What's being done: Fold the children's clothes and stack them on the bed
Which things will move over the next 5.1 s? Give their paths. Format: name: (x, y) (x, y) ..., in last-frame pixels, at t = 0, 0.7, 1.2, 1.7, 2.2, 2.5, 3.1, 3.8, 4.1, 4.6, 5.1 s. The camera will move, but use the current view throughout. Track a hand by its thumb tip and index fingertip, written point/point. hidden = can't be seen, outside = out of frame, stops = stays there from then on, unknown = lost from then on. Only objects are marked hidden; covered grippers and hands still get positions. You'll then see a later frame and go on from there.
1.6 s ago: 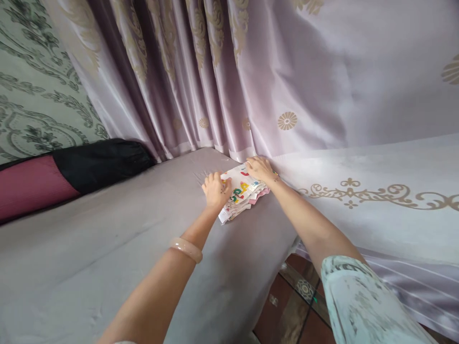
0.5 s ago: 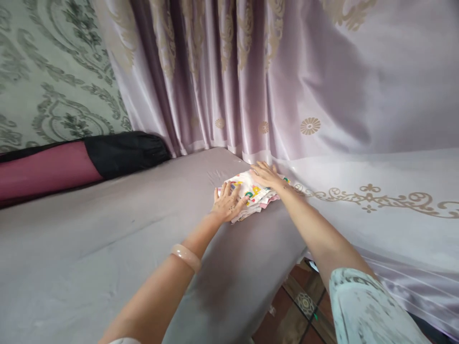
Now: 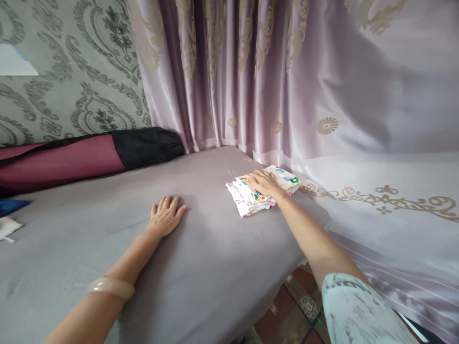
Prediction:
white baby shirt with blue trim: hidden hidden outside outside outside outside outside (33, 221) (104, 206) (123, 198) (159, 209)
left hand: (184, 207)/(179, 199) (129, 224)/(133, 214) (131, 221)/(130, 213) (122, 221)/(127, 213) (25, 240)/(42, 233) outside outside (24, 183)/(18, 176) (95, 173)/(94, 164) (76, 181)/(84, 165) (99, 189)/(99, 189)
right hand: (252, 178)/(248, 177) (240, 189)/(237, 182) (223, 187)/(219, 182) (144, 215)/(147, 220) (138, 219)/(141, 222) (138, 219)/(141, 223) (139, 218)/(142, 222) (139, 219)/(140, 224) (115, 222)/(122, 220) (141, 185)/(144, 186) (133, 171)/(139, 177)

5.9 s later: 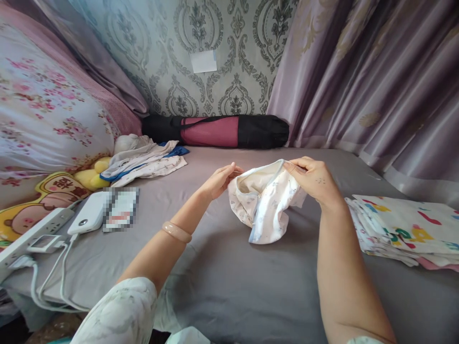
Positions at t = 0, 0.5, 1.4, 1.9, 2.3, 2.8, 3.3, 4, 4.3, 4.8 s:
white baby shirt with blue trim: (266, 200) (273, 199) (251, 196) (236, 194) (236, 171) (242, 163) (247, 167) (253, 164) (248, 171) (252, 153)
left hand: (239, 163)/(243, 172) (252, 182)/(250, 181) (230, 154)/(226, 157) (207, 148)/(200, 151) (209, 130)/(204, 133) (211, 120)/(209, 124) (219, 129)/(214, 131) (225, 130)/(225, 135) (227, 128)/(226, 133) (234, 131)/(230, 135)
right hand: (284, 163)/(282, 166) (300, 164)/(298, 166) (285, 161)/(283, 162) (276, 149)/(278, 154) (276, 129)/(277, 132) (285, 125)/(281, 130) (289, 128)/(285, 131) (293, 133)/(284, 136) (288, 137)/(282, 140) (285, 133)/(282, 135)

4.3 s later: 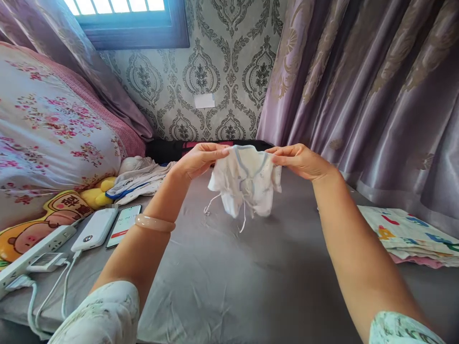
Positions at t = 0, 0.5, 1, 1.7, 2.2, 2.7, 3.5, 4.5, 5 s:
white baby shirt with blue trim: (245, 181) (247, 169) (248, 180) (245, 180) (243, 191) (242, 230) (241, 222) (240, 208) (240, 208)
left hand: (229, 151)/(227, 154) (233, 153)/(230, 156) (231, 150)/(228, 154) (225, 151)/(223, 154) (213, 156)/(212, 155) (222, 186)/(217, 190) (225, 189)/(221, 191) (231, 187)/(231, 184) (233, 189)/(231, 184)
right hand: (271, 157)/(268, 160) (269, 154)/(268, 156) (272, 153)/(270, 154) (270, 150)/(268, 154) (279, 158)/(274, 160) (259, 187)/(263, 193) (254, 192)/(257, 194) (248, 189)/(249, 184) (247, 189)/(248, 185)

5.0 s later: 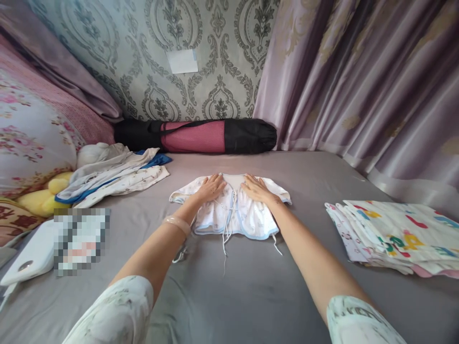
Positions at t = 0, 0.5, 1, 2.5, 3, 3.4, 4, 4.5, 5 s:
left hand: (225, 183)/(222, 176) (181, 191)/(178, 193) (175, 185)/(177, 183) (178, 192)/(180, 192) (199, 184)/(201, 178) (205, 187)/(204, 179) (193, 187)/(188, 181) (182, 186)/(178, 181) (197, 188)/(198, 185)
right hand: (242, 183)/(243, 176) (280, 195)/(282, 194) (290, 184)/(286, 182) unknown

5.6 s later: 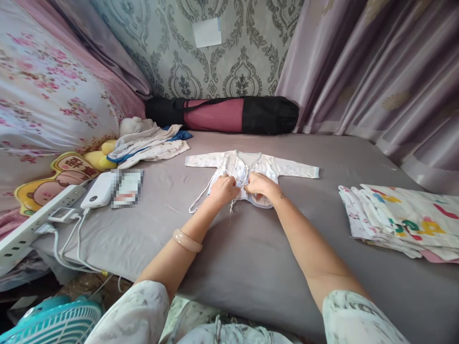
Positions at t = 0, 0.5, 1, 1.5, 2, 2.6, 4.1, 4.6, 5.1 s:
left hand: (238, 189)/(235, 187) (231, 194)/(235, 190) (231, 183)/(233, 186) (239, 182)/(240, 185) (244, 188)/(246, 192) (213, 181)/(212, 183) (212, 182)/(213, 182) (212, 183)/(211, 181) (229, 185)/(226, 176)
right hand: (247, 191)/(248, 190) (250, 190)/(249, 191) (253, 186)/(252, 185) (256, 177)/(253, 175) (249, 177)/(247, 174) (249, 162)/(249, 164) (242, 160)/(242, 156) (244, 155)/(241, 152) (224, 160)/(230, 153)

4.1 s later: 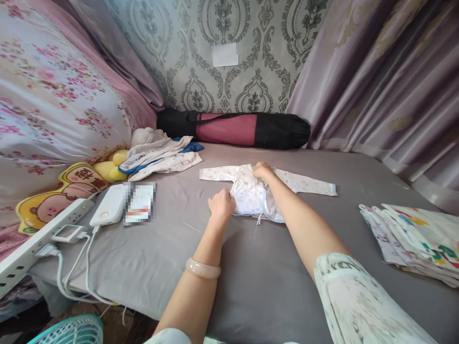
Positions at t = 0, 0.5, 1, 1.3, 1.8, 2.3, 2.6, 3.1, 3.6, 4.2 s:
left hand: (230, 198)/(230, 198) (230, 199)/(228, 197) (248, 201)/(242, 191) (251, 195)/(249, 192) (265, 201)/(263, 204) (257, 202)/(261, 198) (258, 203)/(260, 204) stops
right hand: (256, 174)/(255, 171) (259, 170)/(254, 166) (239, 175)/(244, 167) (257, 164)/(252, 163) (272, 181)/(267, 180) (276, 177)/(272, 176) (271, 176)/(271, 177) (261, 181)/(267, 176) (271, 178)/(275, 173) (272, 180)/(274, 172)

